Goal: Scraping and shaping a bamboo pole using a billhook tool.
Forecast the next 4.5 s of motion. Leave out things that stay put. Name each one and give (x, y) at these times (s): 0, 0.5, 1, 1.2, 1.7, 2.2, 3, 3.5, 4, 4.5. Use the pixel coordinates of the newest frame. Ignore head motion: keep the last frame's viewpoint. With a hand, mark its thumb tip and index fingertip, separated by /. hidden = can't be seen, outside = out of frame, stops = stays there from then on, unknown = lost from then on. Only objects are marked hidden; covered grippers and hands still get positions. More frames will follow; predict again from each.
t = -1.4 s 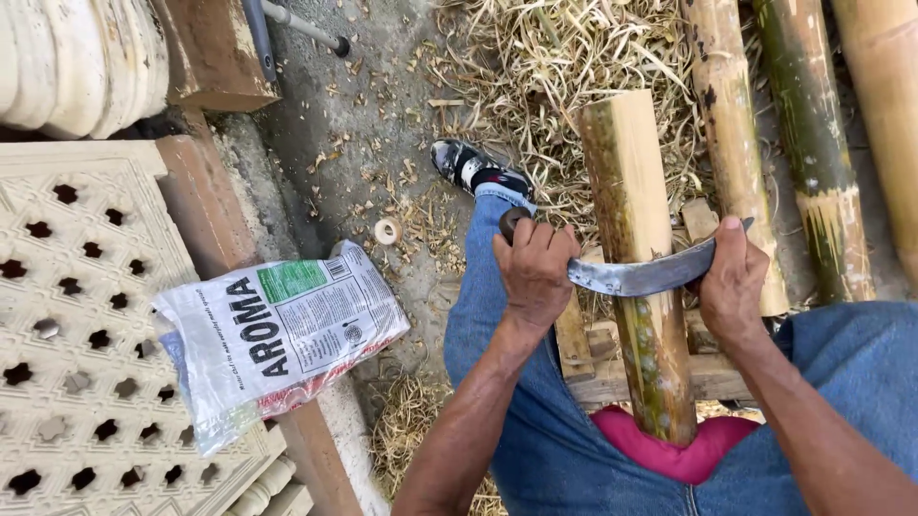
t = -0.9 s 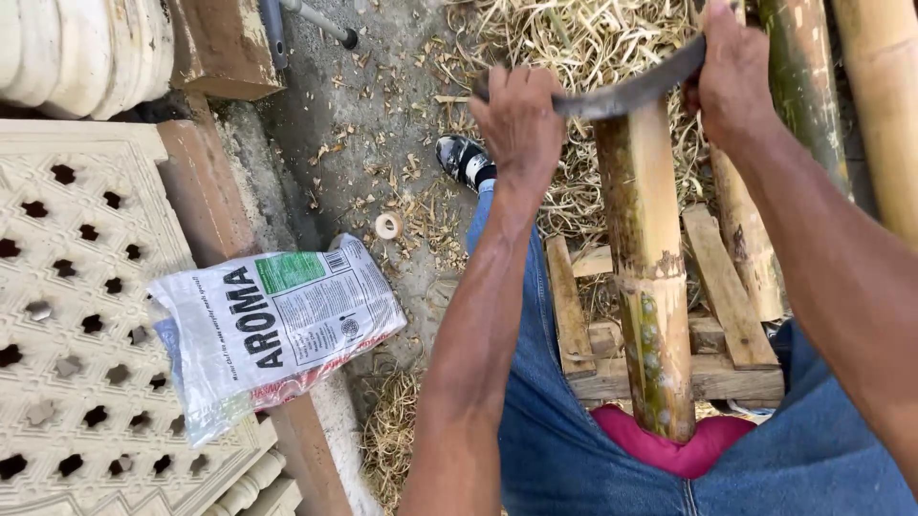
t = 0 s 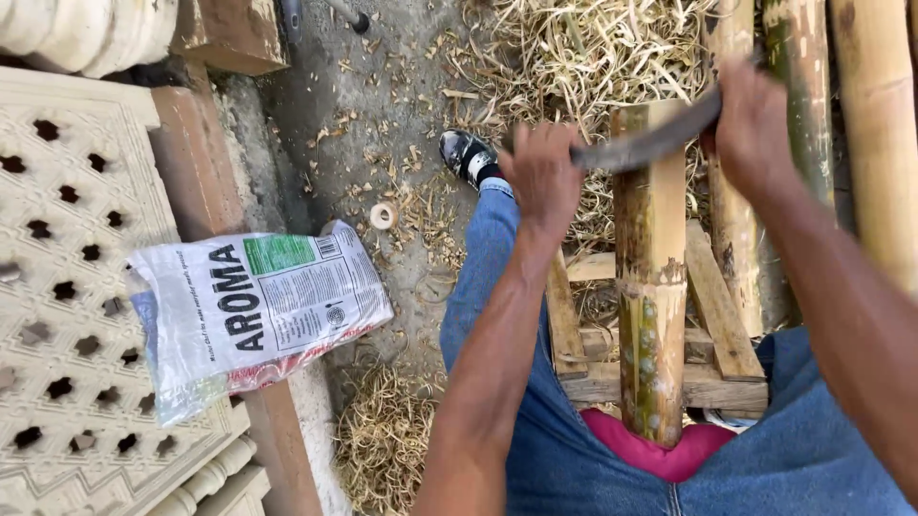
curved metal billhook: (638, 149) (638, 261) (638, 149) (640, 287) (623, 107) (633, 263) (639, 263) (631, 100) (644, 227) (643, 152)
left hand: (580, 142)/(577, 151) (576, 218)/(570, 238) (582, 152)/(580, 158) (584, 248)/(579, 263) (570, 115)/(566, 122) (578, 233)/(573, 253) (577, 235)/(574, 254) (578, 111)/(576, 126) (582, 207)/(582, 232) (587, 146)/(581, 160)
right hand: (735, 68)/(713, 119) (728, 189)/(713, 234) (736, 73)/(720, 118) (728, 215)/(712, 257) (727, 20)/(708, 72) (721, 192)/(710, 235) (715, 188)/(710, 229) outside/(725, 42) (703, 144)/(710, 179) (733, 52)/(726, 100)

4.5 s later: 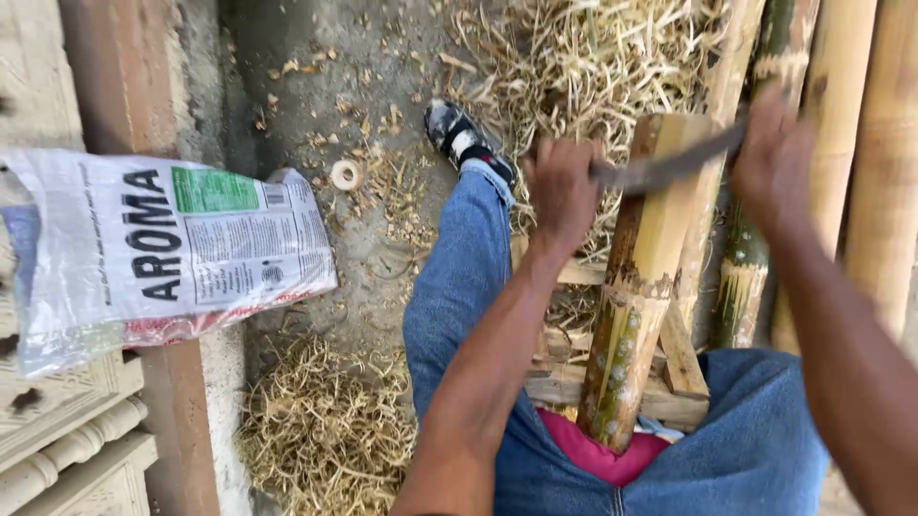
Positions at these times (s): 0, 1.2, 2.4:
curved metal billhook: (660, 172) (563, 211) (636, 287)
short partly scraped bamboo pole: (641, 275) (634, 297) (644, 284)
left hand: (607, 153)/(597, 166) (599, 250)/(601, 259) (593, 240)/(578, 257)
right hand: (771, 96)/(748, 141) (601, 285)/(678, 256) (725, 248)/(693, 284)

